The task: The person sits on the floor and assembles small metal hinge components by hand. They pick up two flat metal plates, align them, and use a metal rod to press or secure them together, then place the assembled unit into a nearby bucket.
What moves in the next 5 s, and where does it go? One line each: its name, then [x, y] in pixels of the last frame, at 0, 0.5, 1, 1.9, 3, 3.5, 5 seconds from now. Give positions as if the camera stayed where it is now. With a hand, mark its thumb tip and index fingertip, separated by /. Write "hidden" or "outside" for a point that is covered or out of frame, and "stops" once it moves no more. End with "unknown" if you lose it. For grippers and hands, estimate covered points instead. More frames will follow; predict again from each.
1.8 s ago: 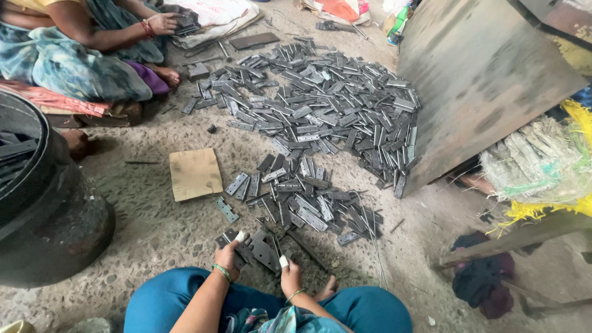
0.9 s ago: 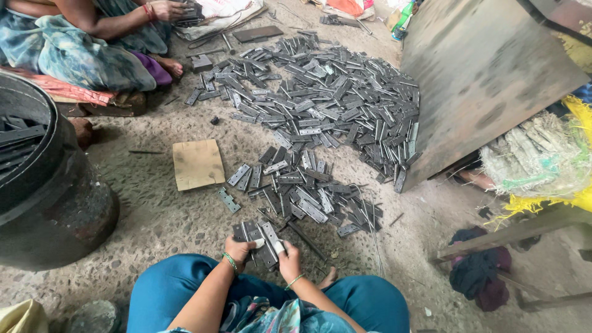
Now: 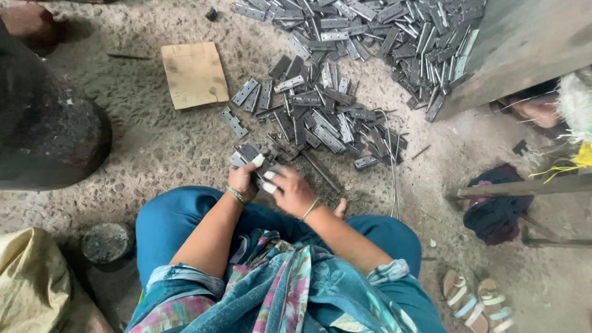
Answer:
bunch of metal hinges: [252, 162] [244, 158] [254, 164] [244, 157] [240, 153] [242, 159] [263, 164]
steel hinge: hidden hidden hidden [325, 141] [293, 172] [296, 168] [284, 174]
left hand: [257, 160]/[254, 153] [254, 159]/[249, 155] [254, 163]/[242, 159] [250, 156]/[253, 152] [239, 146]/[237, 144] [244, 157]/[243, 151] [263, 167]/[258, 157]
right hand: [274, 188]/[268, 174] [321, 161]/[327, 145] [334, 152]/[336, 145] [315, 156]/[328, 139] [293, 171]/[286, 178] [299, 182]/[301, 175] [297, 178]/[288, 177]

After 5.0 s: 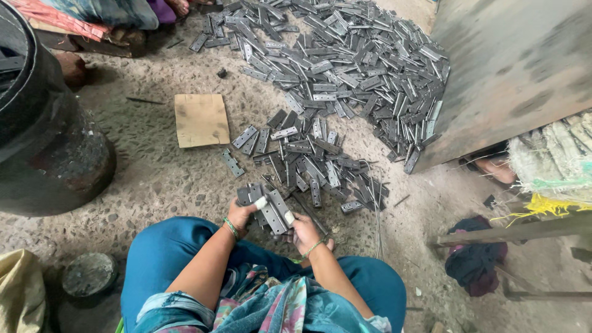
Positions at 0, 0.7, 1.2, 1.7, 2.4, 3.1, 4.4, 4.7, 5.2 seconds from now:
bunch of metal hinges: [258, 203] [252, 203] [252, 198] [247, 196] [244, 194] [246, 197] [248, 197] [251, 194] [255, 194]
steel hinge: [278, 212] [261, 215] hidden hidden hidden hidden hidden hidden hidden
steel hinge: hidden hidden [318, 190] [319, 188] [286, 205] [285, 219] hidden hidden hidden
steel hinge: hidden hidden hidden hidden hidden hidden [317, 174] [313, 175] [316, 186]
left hand: [257, 205]/[254, 196] [255, 203]/[253, 195] [248, 189]/[255, 188] [244, 185]/[250, 186] [246, 183]/[243, 182] [241, 190]/[239, 186] [254, 195]/[250, 190] [256, 196]/[251, 189] [255, 190]/[254, 187]
right hand: [289, 216]/[281, 215] [273, 219]/[274, 205] [314, 205]/[323, 195] [318, 196]/[323, 189] [293, 215]/[290, 214] [295, 222]/[292, 217] [318, 189]/[327, 175] [315, 189]/[323, 181] [322, 190]/[328, 187]

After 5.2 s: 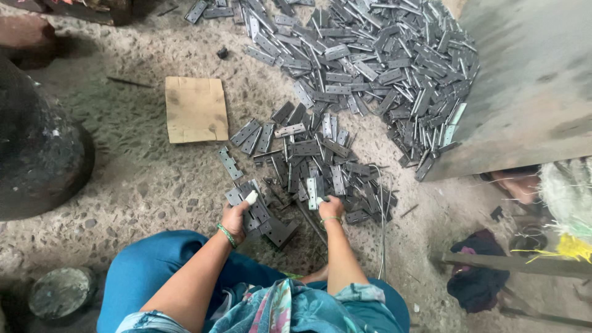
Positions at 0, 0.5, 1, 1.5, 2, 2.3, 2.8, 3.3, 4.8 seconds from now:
bunch of metal hinges: [248, 203] [261, 218] [258, 213] [250, 207] [251, 207] [249, 204] [244, 206] [244, 208] [256, 213]
steel hinge: [314, 191] [274, 213] hidden hidden hidden hidden hidden hidden hidden
steel hinge: [339, 180] [339, 180] [339, 180] [339, 180] [340, 183] [317, 187] [297, 205] [297, 227] [278, 224]
left hand: [249, 200]/[248, 195] [246, 204]/[261, 204] [258, 212]/[264, 208] [253, 204]/[255, 199] [253, 205]/[254, 200] [252, 200]/[252, 194] [249, 200]/[244, 193] [247, 200]/[242, 193] [266, 217]/[260, 202]
right hand: [320, 196]/[327, 193] [285, 224]/[283, 211] [283, 238]/[278, 228] [330, 193]/[339, 182] [327, 196]/[335, 193] [323, 196]/[317, 192] [298, 222]/[292, 218] [292, 229]/[290, 226] [285, 231]/[283, 224]

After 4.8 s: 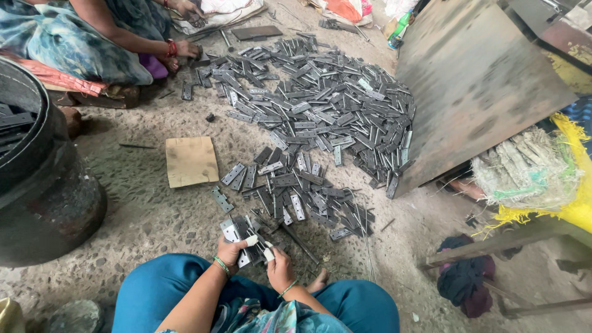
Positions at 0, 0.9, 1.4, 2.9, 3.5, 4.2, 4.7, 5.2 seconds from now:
bunch of metal hinges: [242, 239] [243, 236] [235, 231] [265, 244] stops
metal rod hammer: [300, 244] [300, 244] [300, 244] [295, 238] [330, 224] [273, 241] stops
left hand: [251, 241]/[245, 229] [239, 231]/[236, 224] [244, 234]/[244, 228] [271, 250]/[262, 232] [267, 248]/[261, 235] [265, 253]/[260, 239] stops
right hand: [270, 253]/[269, 247] [279, 245]/[279, 239] [241, 265]/[239, 251] [303, 252]/[306, 243] [309, 239]/[311, 228] [276, 255]/[276, 258] [280, 252]/[274, 264] [279, 253]/[274, 262]

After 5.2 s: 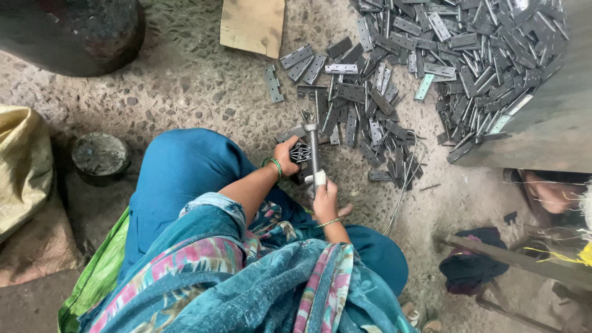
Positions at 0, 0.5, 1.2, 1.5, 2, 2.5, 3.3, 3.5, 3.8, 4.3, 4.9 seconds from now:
bunch of metal hinges: [301, 153] [312, 131] [307, 150] [307, 151] [304, 150] [308, 148] [307, 147] [307, 150] [309, 148] [304, 152] [299, 148]
metal rod hammer: [314, 153] [369, 155] [317, 154] [323, 153] [314, 151] [320, 148] [314, 149] [312, 152] [328, 148] [308, 149] [333, 155]
left hand: [299, 162]/[300, 146] [314, 147]/[309, 129] [307, 160]/[311, 136] [308, 162]/[309, 144] [305, 161]/[308, 143] [307, 160]/[309, 139] [302, 158]/[307, 136] [304, 161]/[306, 145] stops
right hand: [319, 172]/[308, 177] [359, 174]/[348, 178] [317, 176]/[318, 178] [320, 178]/[324, 173] [316, 174]/[318, 172] [323, 174]/[326, 165] [316, 175]/[321, 164] [313, 179]/[320, 168] [324, 174]/[329, 163] [313, 174]/[319, 165] [353, 171]/[356, 152]

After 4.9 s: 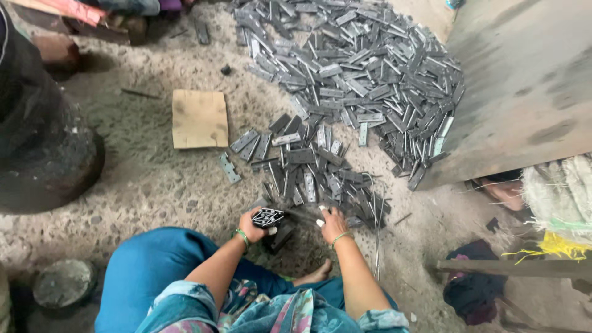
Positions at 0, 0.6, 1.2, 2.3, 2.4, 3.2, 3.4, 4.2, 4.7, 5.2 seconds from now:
bunch of metal hinges: [267, 218] [243, 216] outside hidden hidden hidden hidden hidden hidden hidden
metal rod hammer: [302, 215] [320, 235] [325, 243] [314, 223] [314, 223] [325, 222] stops
steel hinge: hidden hidden hidden hidden hidden [305, 176] [304, 176] [278, 222] [281, 228] [276, 214]
left hand: [275, 231]/[270, 215] [243, 216]/[240, 209] outside [199, 195]/[203, 193] [216, 203]/[219, 200] [243, 206]/[245, 197] [244, 205]/[247, 197] [252, 205]/[253, 196] [263, 214]/[261, 203] [268, 220]/[267, 209]
right hand: [324, 224]/[321, 206] [341, 232]/[344, 219] [339, 234]/[338, 220] [336, 238]/[336, 226] [329, 236]/[330, 225] [295, 202]/[303, 185] [296, 200]/[302, 186] [283, 225]/[280, 224] [289, 230]/[288, 224] [282, 225]/[279, 220]

